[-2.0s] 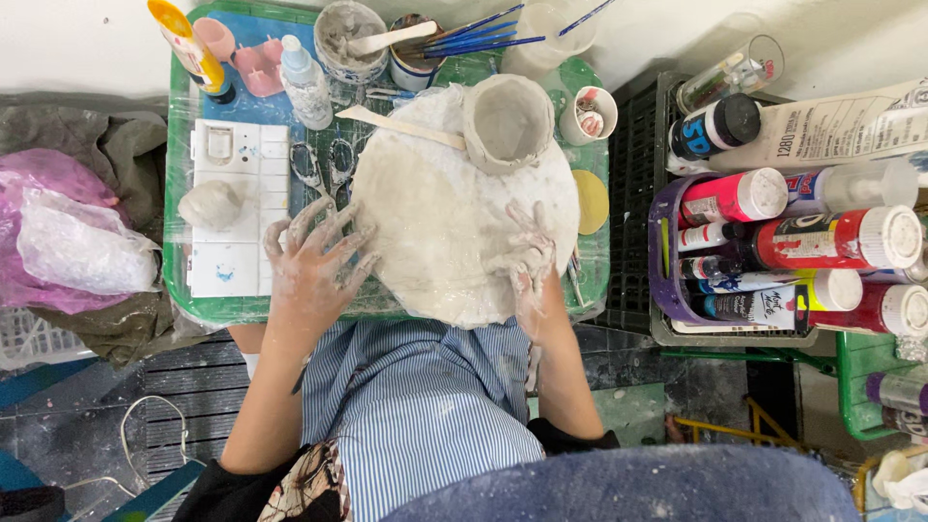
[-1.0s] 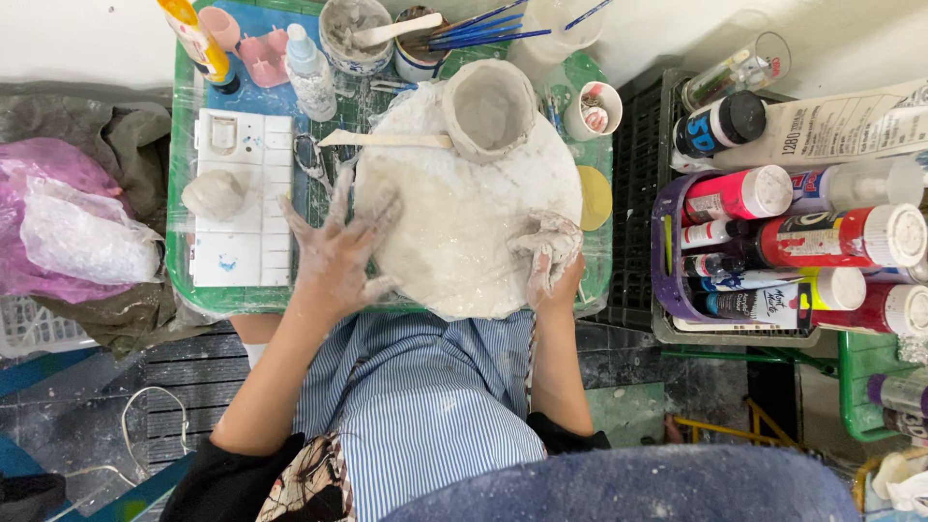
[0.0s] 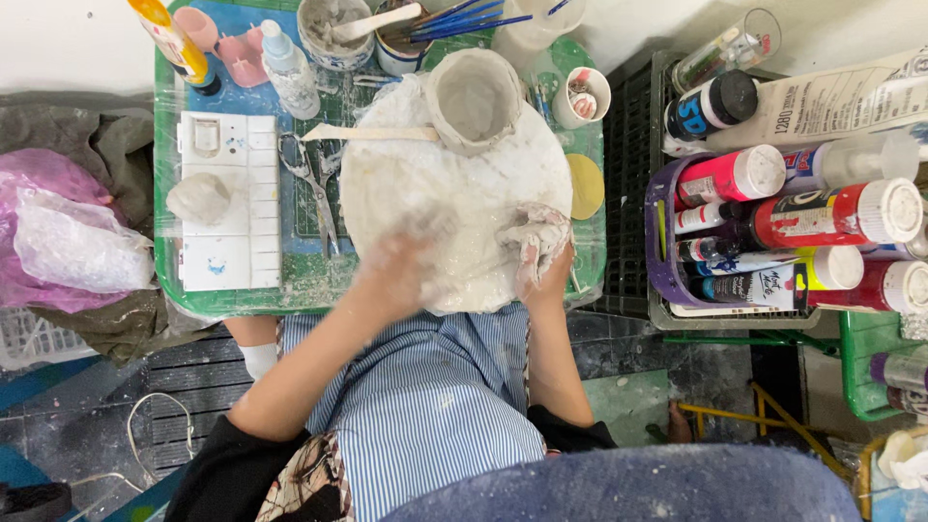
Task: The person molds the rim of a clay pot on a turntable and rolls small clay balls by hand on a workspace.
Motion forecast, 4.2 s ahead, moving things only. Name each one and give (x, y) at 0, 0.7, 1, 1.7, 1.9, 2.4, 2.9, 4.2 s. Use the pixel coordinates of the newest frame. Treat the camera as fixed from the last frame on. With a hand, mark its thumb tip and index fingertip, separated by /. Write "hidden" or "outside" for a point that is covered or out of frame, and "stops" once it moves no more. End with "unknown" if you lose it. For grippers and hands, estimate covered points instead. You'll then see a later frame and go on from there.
gray clay pot: (473, 100) (473, 100) (473, 100) (473, 100) (473, 100) (473, 100) (473, 100) (451, 91)
soft lump of wet clay: (531, 242) (469, 261) (411, 249) (389, 236) (391, 223) (462, 274) (476, 247) (460, 248)
left hand: (456, 290)/(446, 272) (362, 211)/(452, 221) (402, 226)/(411, 223) (372, 204)/(387, 211) (356, 191)/(379, 195) (461, 336)/(488, 265) (428, 194)/(420, 153) (464, 183)/(464, 119)
right hand: (527, 239)/(522, 223) (495, 260)/(513, 224) (402, 280)/(403, 227) (448, 266)/(448, 227) (480, 274)/(487, 223) (460, 268)/(494, 220) (466, 278)/(471, 230) (516, 160)/(509, 124)

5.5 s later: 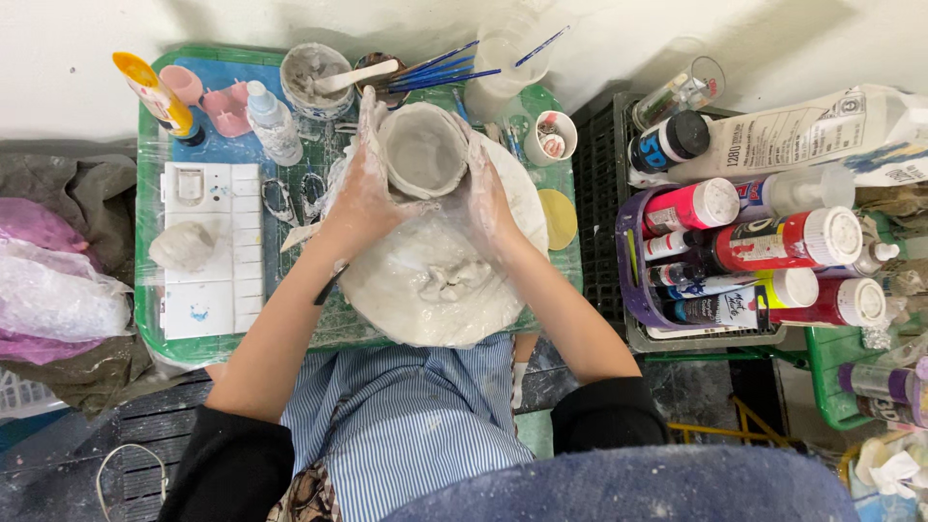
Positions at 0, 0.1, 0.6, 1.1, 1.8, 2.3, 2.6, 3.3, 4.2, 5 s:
gray clay pot: (423, 151) (423, 150) (419, 149) (422, 150) (443, 141) (465, 138) (477, 136) (483, 145) stops
left hand: (435, 209)/(368, 93) (435, 215)/(364, 98) (431, 217)/(349, 112) (417, 207)/(352, 114) (461, 241)/(408, 175) (455, 243)/(427, 157) (437, 254)/(430, 173) (445, 243)/(437, 167) stops
right hand: (472, 139)/(447, 114) (434, 166)/(450, 123) (451, 210)/(457, 143) (420, 217)/(394, 161) (440, 215)/(410, 162) (481, 201)/(448, 138) (488, 207)/(451, 169) (479, 180)/(452, 143) (469, 177)/(454, 122) (491, 186)/(472, 172)

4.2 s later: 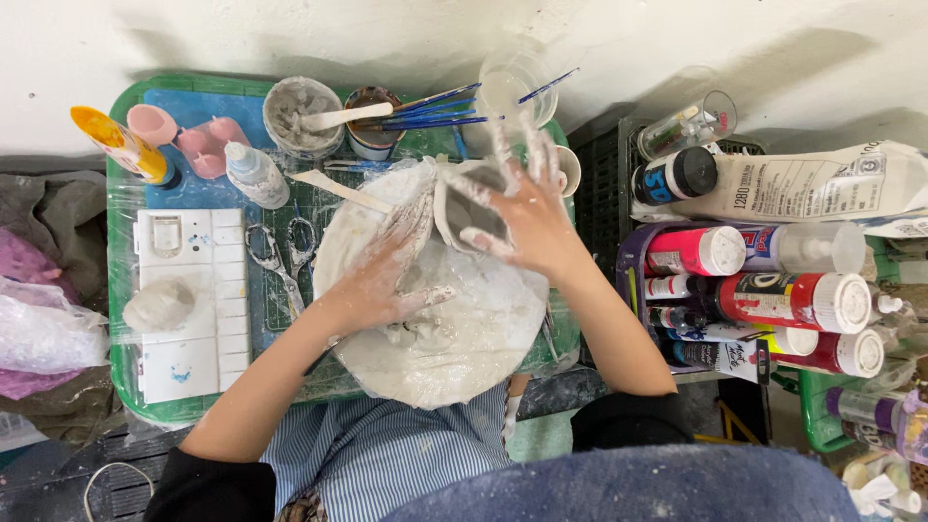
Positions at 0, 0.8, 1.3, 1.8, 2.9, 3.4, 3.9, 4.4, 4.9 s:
gray clay pot: (478, 209) (480, 207) (476, 208) (474, 204) (448, 199) (453, 199) (460, 197) (460, 197) (519, 286)
soft lump of wet clay: (413, 323) (413, 323) (413, 323) (413, 323) (413, 323) (413, 323) (413, 323) (383, 305) (398, 273)
left hand: (441, 302)/(425, 221) (438, 295)/(424, 221) (438, 289)/(429, 218) (433, 285)/(423, 231) (402, 277)/(395, 212) (425, 267)/(406, 162) (403, 302)/(394, 243) (406, 330)/(405, 282) (480, 337)/(499, 307)
right hand: (460, 237)/(443, 182) (484, 246)/(463, 232) (483, 240)/(461, 228) (470, 244)/(450, 198) (439, 265)/(450, 234) (500, 190)/(504, 149) (507, 205)/(496, 199) (563, 262)/(550, 237) (535, 345)/(534, 320)

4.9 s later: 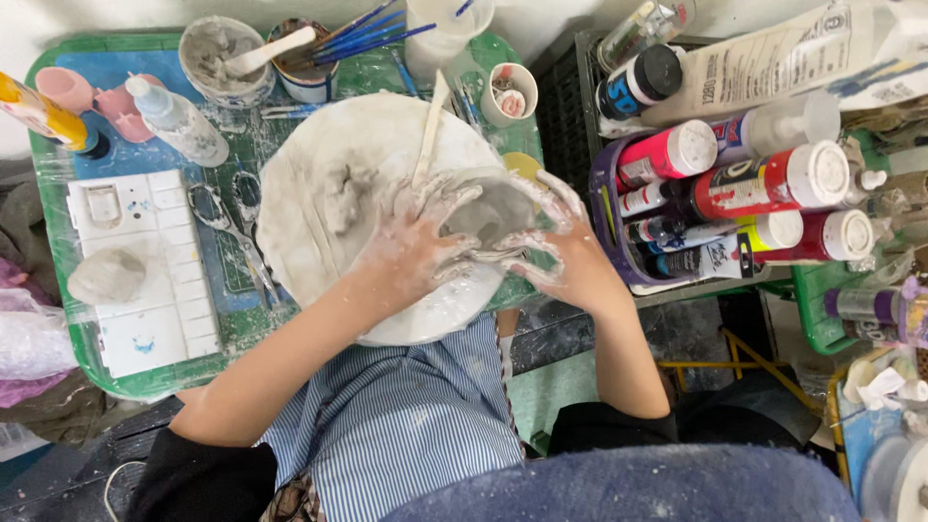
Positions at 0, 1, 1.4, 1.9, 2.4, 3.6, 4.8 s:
gray clay pot: (489, 216) (476, 238) (477, 230) (477, 226) (477, 220) (473, 186) (415, 144)
soft lump of wet clay: (345, 196) (345, 196) (345, 196) (345, 196) (345, 196) (328, 238) (344, 274)
left hand: (457, 272)/(471, 241) (436, 276)/(452, 223) (431, 284)/(450, 252) (428, 278)/(439, 243) (423, 278)/(440, 234) (363, 262)/(323, 191) (316, 288)/(297, 241)
right hand: (511, 269)/(505, 244) (465, 313)/(459, 269) (491, 303)/(491, 264) (483, 293)/(477, 261) (469, 267)/(473, 250) (463, 222)/(471, 207) (386, 224)/(380, 205)

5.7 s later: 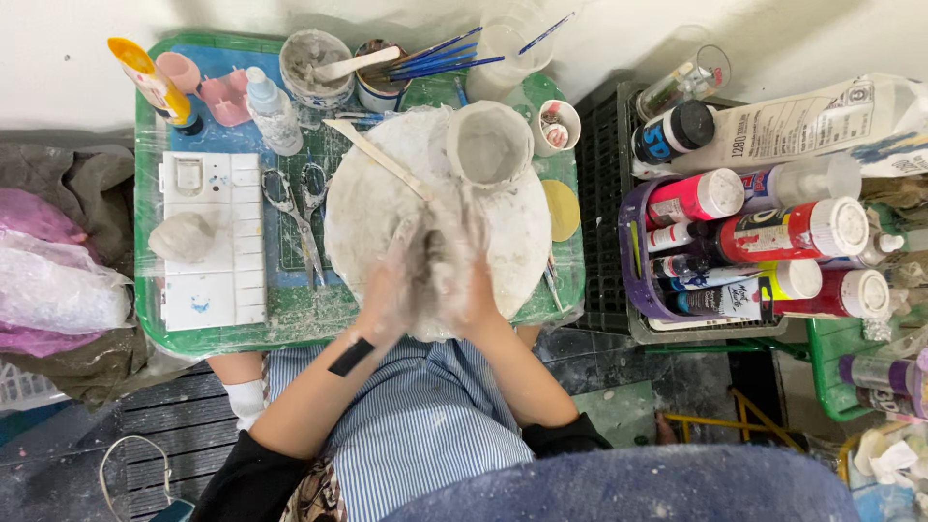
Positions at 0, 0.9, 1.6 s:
soft lump of wet clay: (434, 264) (463, 273) (487, 245)
left hand: (404, 228)/(421, 230) (430, 296)/(446, 262) (441, 262)/(442, 221)
right hand: (443, 260)/(449, 212) (439, 278)/(454, 244) (516, 243)/(503, 231)

